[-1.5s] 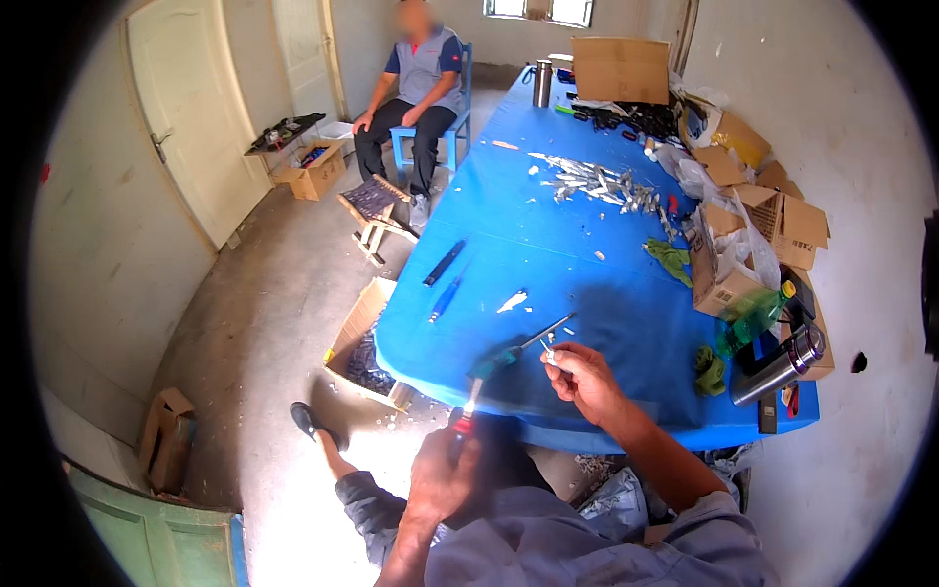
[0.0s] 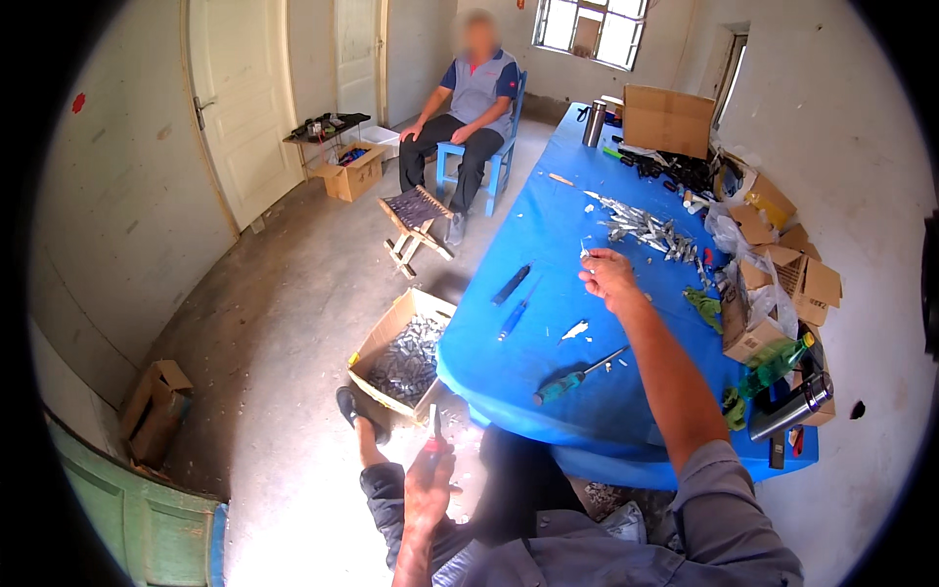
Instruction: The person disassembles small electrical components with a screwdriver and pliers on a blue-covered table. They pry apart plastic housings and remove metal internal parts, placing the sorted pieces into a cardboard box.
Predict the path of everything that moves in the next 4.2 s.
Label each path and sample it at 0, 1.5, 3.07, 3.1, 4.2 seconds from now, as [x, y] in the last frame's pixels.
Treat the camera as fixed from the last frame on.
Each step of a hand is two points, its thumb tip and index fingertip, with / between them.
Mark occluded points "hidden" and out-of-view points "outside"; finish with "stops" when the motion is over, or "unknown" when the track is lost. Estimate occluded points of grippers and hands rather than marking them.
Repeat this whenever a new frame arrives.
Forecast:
red-handled pliers: [434, 440] [429, 470] [399, 470] [398, 471] [479, 386]
small grey electrical component: [585, 254] [600, 296] [573, 243] [576, 244] [553, 242]
left hand: [449, 457]/[445, 445] [442, 482]/[441, 474] [412, 478]/[412, 472] [411, 479]/[412, 474] [481, 407]/[474, 398]
right hand: [582, 259]/[585, 256] [591, 298]/[594, 299] [566, 241]/[576, 251] [568, 241]/[578, 251] [643, 332]/[641, 333]

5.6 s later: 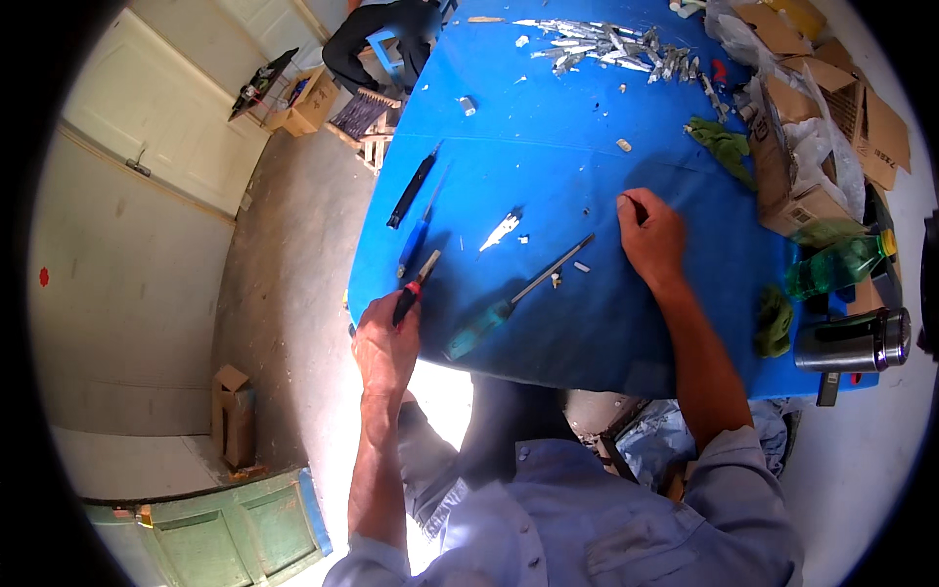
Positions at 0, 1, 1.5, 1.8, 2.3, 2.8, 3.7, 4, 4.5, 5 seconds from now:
red-handled pliers: [412, 289] [428, 286] [430, 289] [435, 291] [438, 283] [447, 283] [433, 283] [429, 288] [434, 293] [428, 284]
small grey electrical component: [467, 106] [467, 106] [467, 106] [467, 106] [467, 106] [467, 106] [467, 106] [467, 106] [475, 104] [515, 143]
left hand: [411, 308]/[399, 293] [434, 312]/[415, 290] [442, 313]/[414, 281] [444, 311]/[418, 280] [449, 308]/[420, 277] [458, 315]/[429, 276] [438, 303]/[416, 275] [434, 309]/[412, 279] [436, 317]/[415, 286] [431, 309]/[410, 280]
right hand: [624, 197]/[627, 197] [628, 202]/[630, 205] [641, 203]/[645, 205] [650, 198]/[653, 200] [657, 189]/[661, 199] [660, 192]/[665, 205] [646, 186]/[652, 201] [614, 161]/[622, 167] [478, 109]/[493, 108] [531, 156]/[528, 134]

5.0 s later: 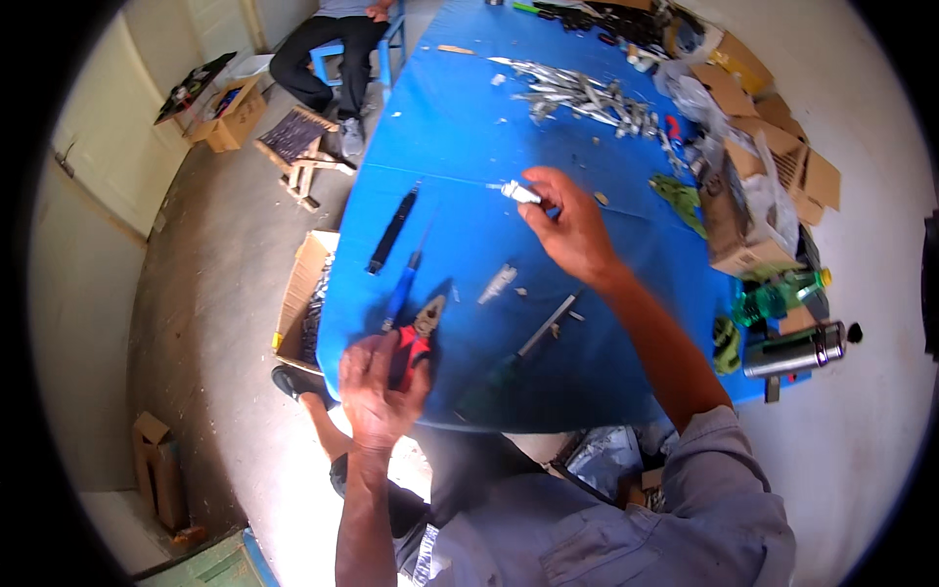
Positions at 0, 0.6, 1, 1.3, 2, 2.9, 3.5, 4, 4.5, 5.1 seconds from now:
green-handled screwdriver: [502, 373] [502, 373] [502, 373] [496, 377] [501, 442] [561, 430] [634, 386] [646, 395] [659, 393] [658, 355]
small grey electrical component: [522, 194] [609, 355] [595, 363] [594, 362] [594, 363] [593, 363] [592, 362] [594, 361] stops
left hand: [418, 366]/[395, 336] [413, 363]/[382, 326] [474, 397]/[458, 366] [471, 402]/[462, 375] [461, 458]/[452, 432] [509, 440]/[516, 420] [616, 370]/[620, 361] [632, 377]/[634, 371] [637, 382]/[642, 372] [646, 347]/[644, 340]
right hand: [525, 205]/[523, 182] [596, 356]/[602, 341] [584, 364]/[588, 350] stops

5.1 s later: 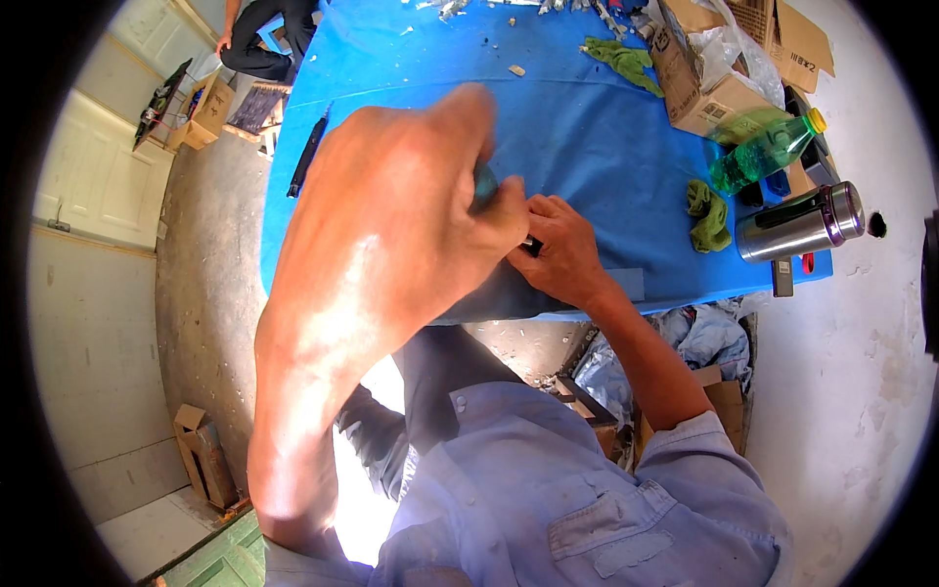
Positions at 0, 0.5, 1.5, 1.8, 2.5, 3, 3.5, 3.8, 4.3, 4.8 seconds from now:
red-handled pliers: hidden hidden [320, 247] [327, 247] [327, 245] [309, 164] [350, 105] [421, 155] [332, 160] [329, 175]
green-handled screwdriver: [483, 185] [465, 186] [478, 160] [500, 150] [514, 147] [531, 147] [509, 156] [518, 166] [531, 164] [562, 147]
small grey electrical component: [528, 242] [521, 235] [510, 236] stops
left hand: [485, 184]/[452, 168] [488, 176]/[450, 160] [335, 269]/[297, 246] [334, 274]/[307, 253] [330, 271]/[306, 251] [285, 228]/[303, 182] [309, 201]/[262, 83] [367, 252]/[359, 132] [291, 265]/[281, 166] [210, 228]/[168, 137]
right hand: [508, 244]/[509, 233] [507, 245]/[506, 228] [423, 159]/[460, 159] [444, 138]/[480, 156] [455, 135]/[490, 152] [454, 141]/[484, 150] [434, 161]/[458, 146] [433, 149]/[460, 141] [443, 139]/[468, 131] [472, 130]/[485, 135]

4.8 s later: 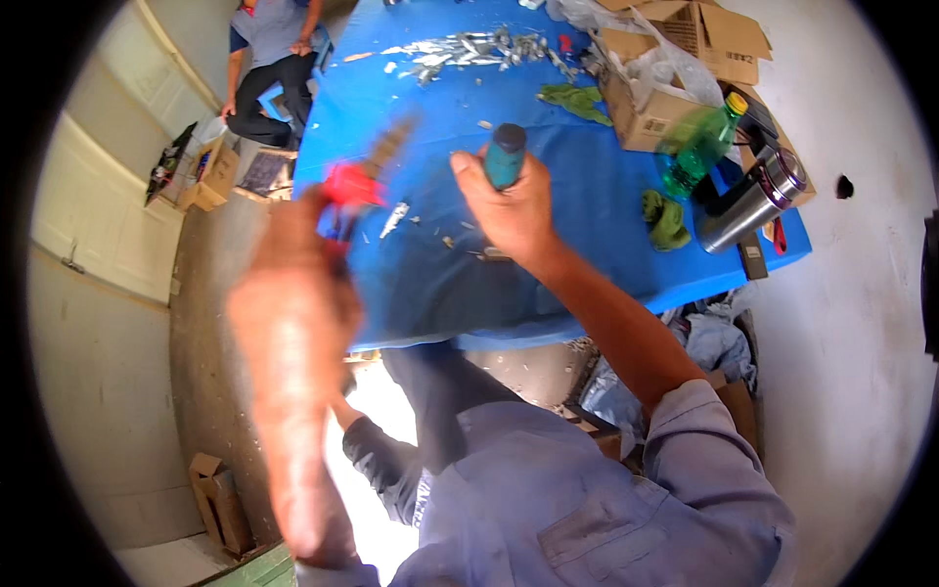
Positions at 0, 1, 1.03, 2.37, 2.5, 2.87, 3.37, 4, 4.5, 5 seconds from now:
red-handled pliers: [354, 185] [363, 120] [345, 99] [363, 261] [358, 268] stops
green-handled screwdriver: [503, 160] [478, 158] [481, 153] [529, 221] stops
small grey electrical component: [494, 254] [494, 254] [494, 254] [494, 254] [490, 284] [480, 285] [442, 273] [413, 243] [419, 228] [420, 236]
left hand: [276, 211]/[255, 151] [337, 196]/[327, 130] [324, 188]/[316, 121] [392, 286]/[370, 267] [446, 298]/[435, 282] [470, 304]/[458, 285] [434, 292]/[428, 281] [401, 261]/[395, 256] [384, 262]/[382, 258] [396, 251]/[397, 249]
right hand: [448, 161]/[460, 165] [434, 167]/[449, 164] [434, 165]/[448, 163] [503, 261]/[502, 229] [500, 297]/[495, 271] [490, 294]/[482, 276] [446, 285]/[436, 267] [420, 253]/[409, 239] [421, 236]/[410, 230] [423, 242]/[409, 238]

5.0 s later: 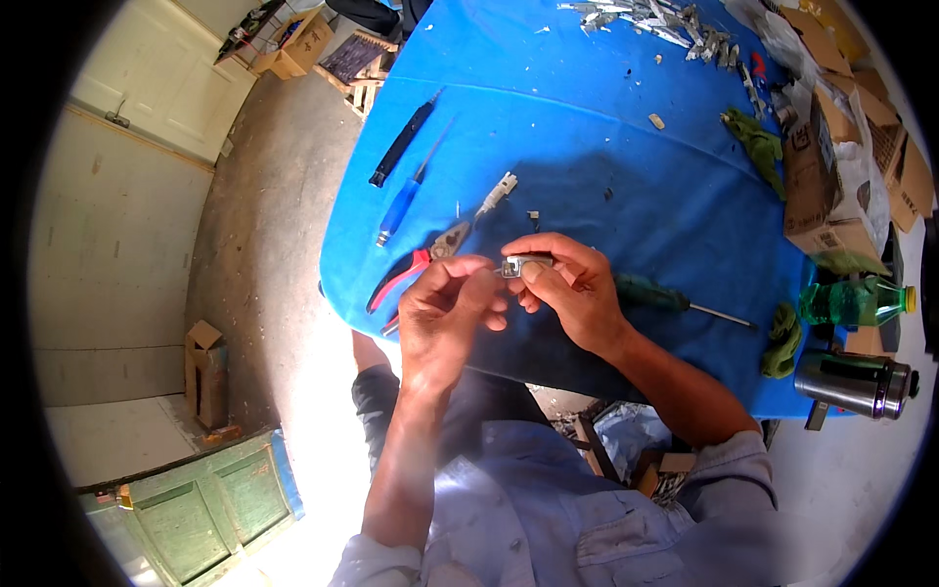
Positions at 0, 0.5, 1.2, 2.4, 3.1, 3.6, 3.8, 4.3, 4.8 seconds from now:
small metal pin insert: [497, 271] [487, 272] [382, 297] hidden hidden hidden hidden hidden hidden
left hand: [486, 272]/[487, 262] [471, 277]/[470, 275] [364, 300]/[377, 313] [419, 389]/[420, 389] [389, 392]/[399, 399] [387, 390]/[401, 395] [393, 389]/[401, 394] [395, 388]/[402, 394] [407, 385]/[407, 392]
right hand: [526, 271]/[507, 253] [525, 272]/[502, 253] [525, 277]/[510, 255] [513, 293]/[509, 271] [524, 277]/[526, 266] [523, 272]/[526, 257] [522, 276]/[520, 255] [523, 280]/[517, 259] [512, 284]/[509, 256]

